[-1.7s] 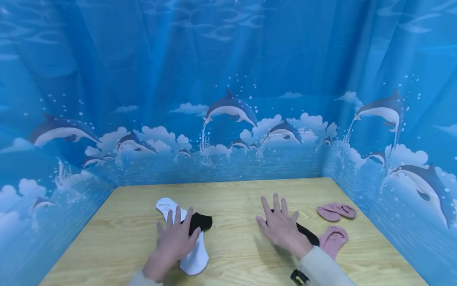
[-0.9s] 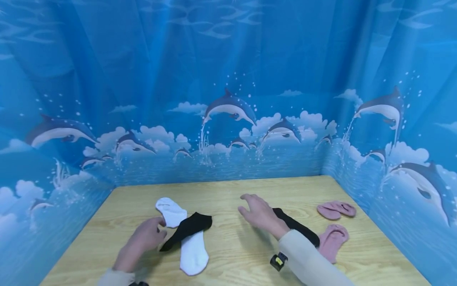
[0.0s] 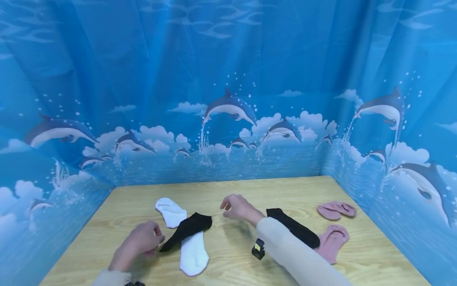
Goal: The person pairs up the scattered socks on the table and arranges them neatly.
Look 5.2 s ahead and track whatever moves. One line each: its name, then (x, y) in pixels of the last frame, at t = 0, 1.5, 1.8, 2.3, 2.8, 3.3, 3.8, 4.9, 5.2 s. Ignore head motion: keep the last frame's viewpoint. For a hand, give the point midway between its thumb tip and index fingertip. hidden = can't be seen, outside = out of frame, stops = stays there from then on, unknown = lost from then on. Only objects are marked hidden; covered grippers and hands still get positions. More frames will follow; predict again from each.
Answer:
black ankle sock: (187, 228) (187, 227) (187, 227) (186, 227) (187, 227) (190, 223) (193, 219) (200, 218) (204, 218)
left hand: (161, 239) (164, 240) (164, 240) (163, 240) (165, 237) (167, 230) (169, 225) (175, 222) (179, 220)
right hand: (222, 213) (207, 216) (205, 218) (205, 221) (207, 222) (211, 218) (213, 215) (221, 212) (225, 212)

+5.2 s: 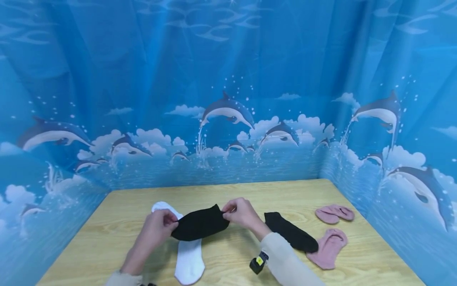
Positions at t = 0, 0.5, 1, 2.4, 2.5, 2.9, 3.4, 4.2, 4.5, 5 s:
black ankle sock: (201, 223) (208, 220) (213, 215) (220, 213) (220, 213) (221, 212) (223, 210) (225, 209) stops
left hand: (176, 224) (183, 219) (189, 214) (196, 210) (197, 210) (198, 210) (200, 208) (203, 205) stops
right hand: (222, 216) (229, 212) (234, 209) (240, 207) (241, 207) (242, 206) (244, 206) stops

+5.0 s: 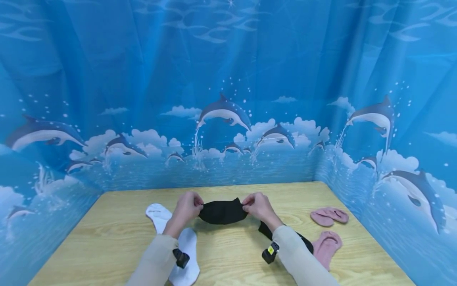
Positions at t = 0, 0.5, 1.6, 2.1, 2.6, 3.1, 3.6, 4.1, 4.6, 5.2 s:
left hand: (201, 206) (202, 208) (205, 211) (205, 212) (205, 212) (204, 214) (204, 215) (204, 216) (205, 214) (226, 215)
right hand: (242, 208) (242, 209) (244, 212) (244, 213) (245, 214) (245, 215) (246, 216) (246, 218) (251, 214) (263, 214)

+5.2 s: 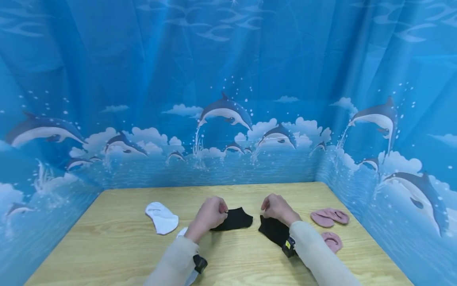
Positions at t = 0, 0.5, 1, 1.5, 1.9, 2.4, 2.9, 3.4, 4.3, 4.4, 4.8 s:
black ankle sock: (277, 231) (277, 231) (277, 231) (277, 231) (284, 227) (287, 227) (287, 233) (280, 238) (269, 237) stops
left hand: (226, 215) (255, 229) (279, 242) (296, 248) (302, 254) (292, 256) (279, 260) (265, 262) (247, 247) stops
right hand: (264, 214) (268, 213) (274, 212) (283, 214) (287, 215) (282, 215) (272, 216) (265, 220) (271, 221) stops

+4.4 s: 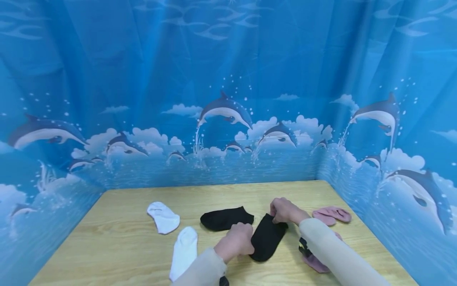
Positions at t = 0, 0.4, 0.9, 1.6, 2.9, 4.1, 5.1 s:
black ankle sock: (268, 237) (268, 235) (268, 233) (265, 230) (254, 227) (241, 220) (234, 216)
left hand: (247, 247) (246, 244) (247, 239) (246, 231) (236, 225) (224, 215) (216, 212)
right hand: (273, 221) (274, 221) (274, 218) (274, 216) (267, 213) (257, 208) (251, 205)

